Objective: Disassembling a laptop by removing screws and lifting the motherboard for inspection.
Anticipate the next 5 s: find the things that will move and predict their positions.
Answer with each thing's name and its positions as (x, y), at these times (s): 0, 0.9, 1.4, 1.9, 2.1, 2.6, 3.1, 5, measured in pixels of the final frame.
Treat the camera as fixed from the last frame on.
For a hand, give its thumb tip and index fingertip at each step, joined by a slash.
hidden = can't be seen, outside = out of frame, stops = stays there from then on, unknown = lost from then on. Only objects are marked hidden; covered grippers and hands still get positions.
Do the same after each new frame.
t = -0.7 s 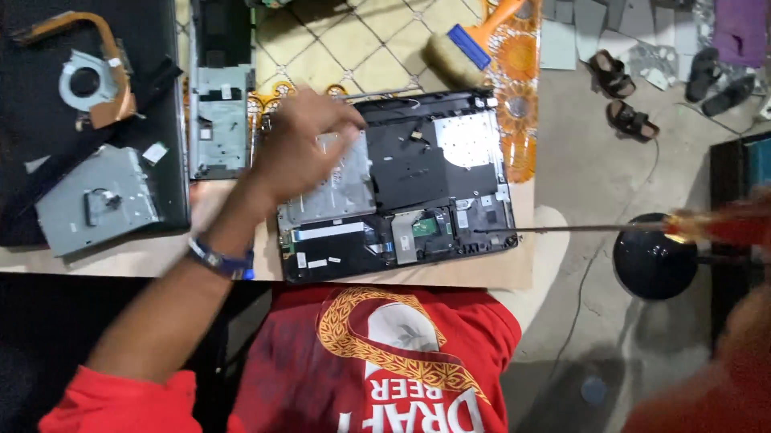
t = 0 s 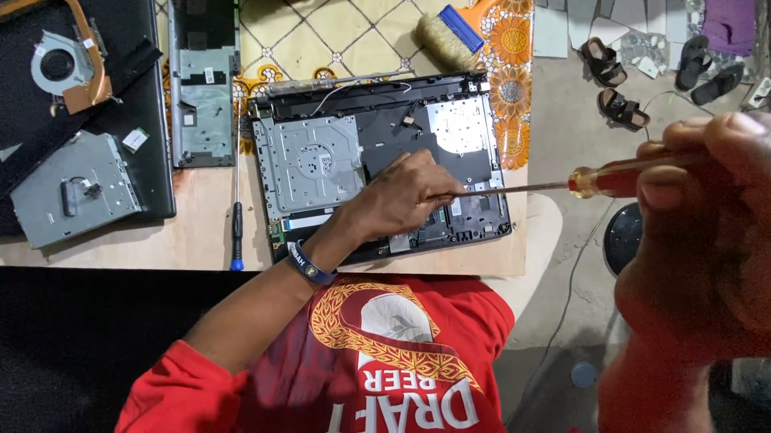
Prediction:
long screwdriver with red and clear handle: (578, 183) (576, 193) (579, 196) (564, 196) (545, 200) (545, 189) (534, 177) (465, 127)
left hand: (449, 201)/(461, 198) (444, 204)/(458, 204) (443, 205)/(456, 205) (443, 206)/(456, 206) (433, 205)/(461, 205) (441, 201)/(433, 208) (446, 201)/(444, 206) (327, 243)/(331, 235)
right hand: (678, 177)/(724, 134) (652, 192)/(708, 150) (649, 201)/(705, 154) (630, 203)/(678, 151) (620, 241)/(603, 165) (597, 144)/(655, 84) (601, 192)/(583, 117) (526, 61)/(522, 58)

